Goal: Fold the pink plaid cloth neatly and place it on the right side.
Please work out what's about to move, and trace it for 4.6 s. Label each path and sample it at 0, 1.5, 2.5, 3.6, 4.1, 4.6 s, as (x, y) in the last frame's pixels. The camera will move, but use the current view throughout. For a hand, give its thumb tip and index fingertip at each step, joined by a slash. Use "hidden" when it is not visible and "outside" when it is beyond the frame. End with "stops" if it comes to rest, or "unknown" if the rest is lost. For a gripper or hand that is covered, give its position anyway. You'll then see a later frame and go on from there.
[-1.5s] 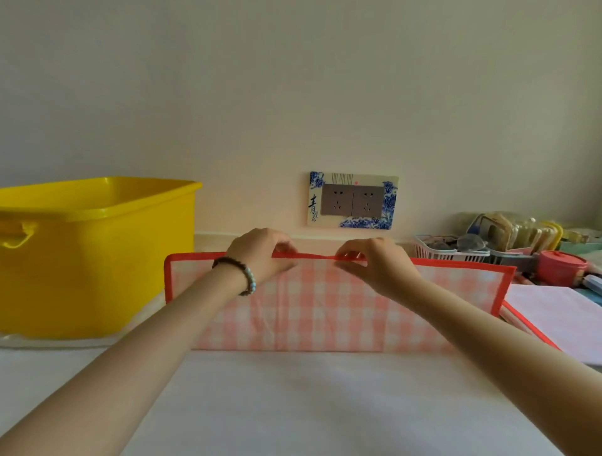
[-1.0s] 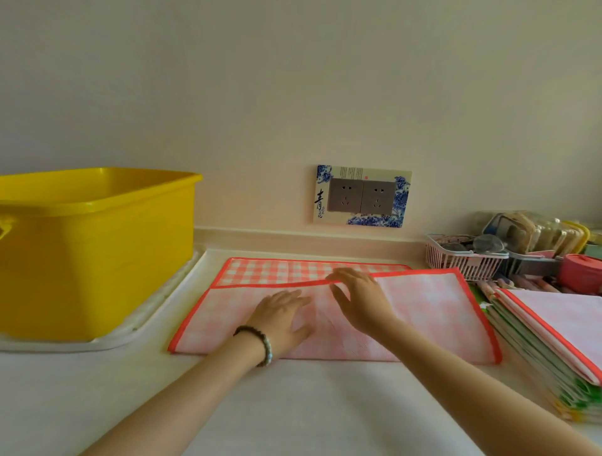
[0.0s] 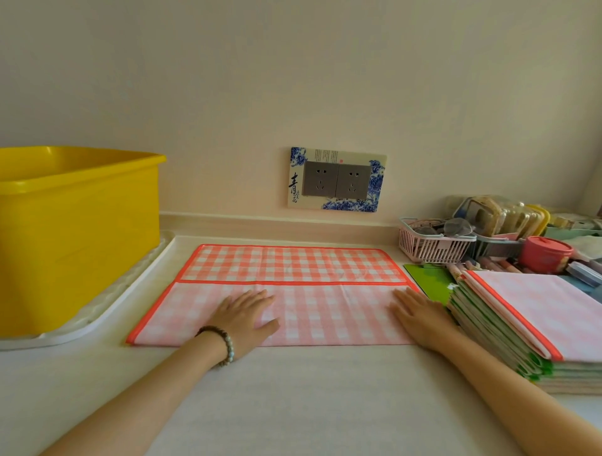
pink plaid cloth with red trim: (293, 293) (297, 298) (293, 315) (304, 301) (293, 297) (293, 298)
left hand: (284, 319)/(275, 291) (257, 345)/(265, 320) (244, 322)/(240, 329) (284, 303)/(280, 289) (276, 300)/(278, 285) (286, 309)/(278, 282)
right hand: (391, 303)/(393, 289) (305, 326)/(298, 307) (345, 328)/(338, 330) (321, 269)/(318, 271) (289, 295)/(288, 284) (325, 297)/(325, 280)

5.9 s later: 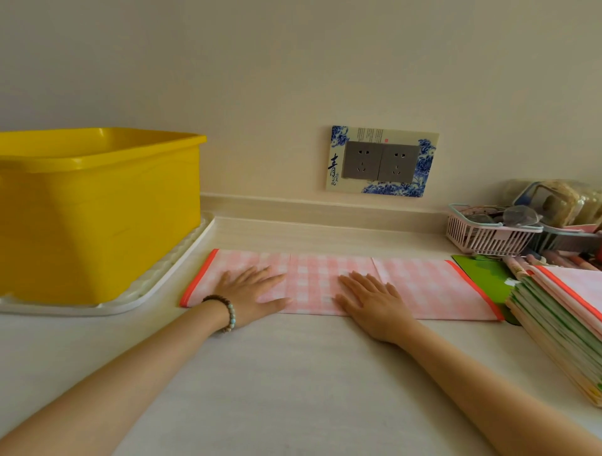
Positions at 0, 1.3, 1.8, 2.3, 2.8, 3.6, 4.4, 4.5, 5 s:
pink plaid cloth with red trim: (331, 284) (337, 315) (349, 317) (351, 325) (347, 321) (343, 275) stops
left hand: (293, 303)/(287, 271) (321, 322)/(316, 293) (332, 342)/(321, 294) (298, 444)/(313, 329) (313, 339)/(313, 323) (310, 301)/(292, 267) (333, 338)/(338, 301) (333, 340)/(337, 302) (332, 328)/(329, 295)
right hand: (338, 294)/(340, 272) (369, 313)/(359, 298) (397, 316)/(382, 291) (432, 363)/(403, 338) (414, 356)/(381, 335) (397, 289)/(402, 277) (364, 338)/(348, 307) (383, 340)/(366, 310) (398, 322)/(383, 299)

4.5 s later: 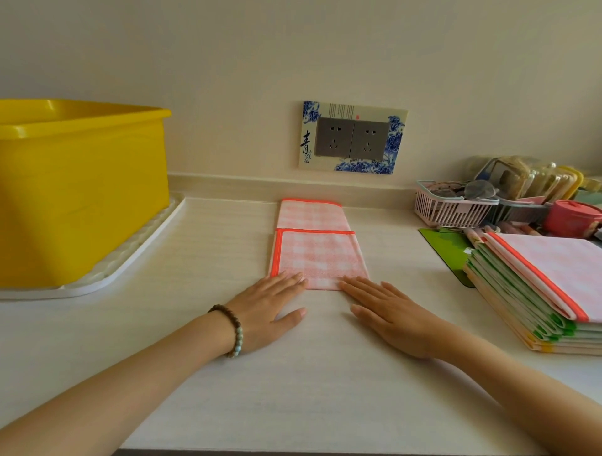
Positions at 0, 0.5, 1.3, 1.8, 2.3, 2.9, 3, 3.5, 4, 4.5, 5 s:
pink plaid cloth with red trim: (315, 246) (317, 246) (312, 256) (324, 298) (328, 300) (322, 252) (322, 256) (318, 261) (315, 263) (319, 266) (318, 268)
left hand: (305, 309)/(309, 274) (303, 296)/(301, 268) (282, 301)/(299, 271) (257, 342)/(308, 319) (282, 301)/(303, 284) (287, 273)/(273, 272) (288, 273)/(271, 262) (294, 257)/(292, 240) (297, 261)/(293, 245) (301, 246)/(299, 228) (301, 247)/(299, 229)
right hand: (351, 306)/(336, 280) (365, 289)/(352, 269) (370, 294)/(355, 289) (395, 329)/(350, 300) (372, 327)/(349, 299) (358, 274)/(364, 267) (357, 274)/(366, 263) (310, 247)/(309, 230) (329, 259)/(336, 241) (332, 255)/(338, 241) (310, 242)/(317, 229)

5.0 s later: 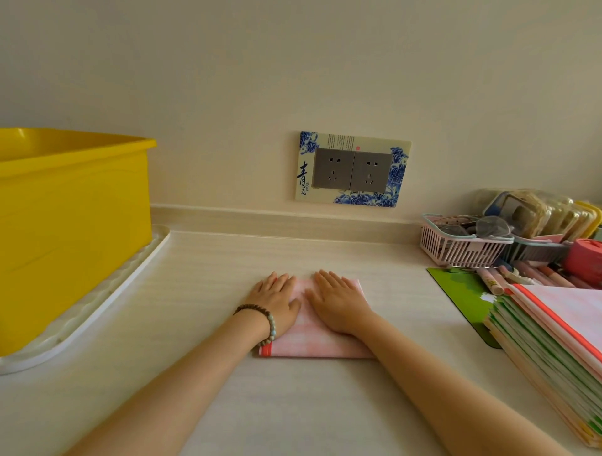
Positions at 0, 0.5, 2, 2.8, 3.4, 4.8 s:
pink plaid cloth with red trim: (317, 318) (322, 316) (494, 264) outside outside (326, 309)
stack of folded cloths: (555, 353) (555, 353) (555, 353) (555, 353) (580, 391) (318, 357)
left hand: (298, 294)/(295, 271) (298, 290)/(288, 268) (423, 259)/(419, 258) (572, 320)/(545, 321) (570, 309)/(546, 324) (280, 303)/(296, 318)
right hand: (307, 288)/(316, 270) (336, 290)/(355, 271) (522, 251)/(510, 240) outside outside (350, 322)/(339, 323)

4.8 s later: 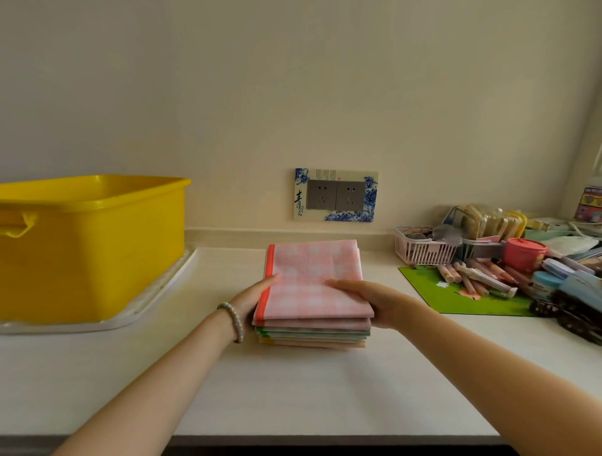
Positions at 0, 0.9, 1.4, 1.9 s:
pink plaid cloth with red trim: (313, 280) (306, 206) (257, 113) (127, 123)
stack of folded cloths: (312, 324) (309, 219) (261, 119) hidden
left hand: (283, 277)/(295, 288) (293, 198)/(292, 204) (236, 96)/(236, 118) (107, 111)/(109, 135)
right hand: (327, 284)/(324, 292) (315, 198)/(311, 202) (266, 100)/(259, 108) (134, 102)/(125, 112)

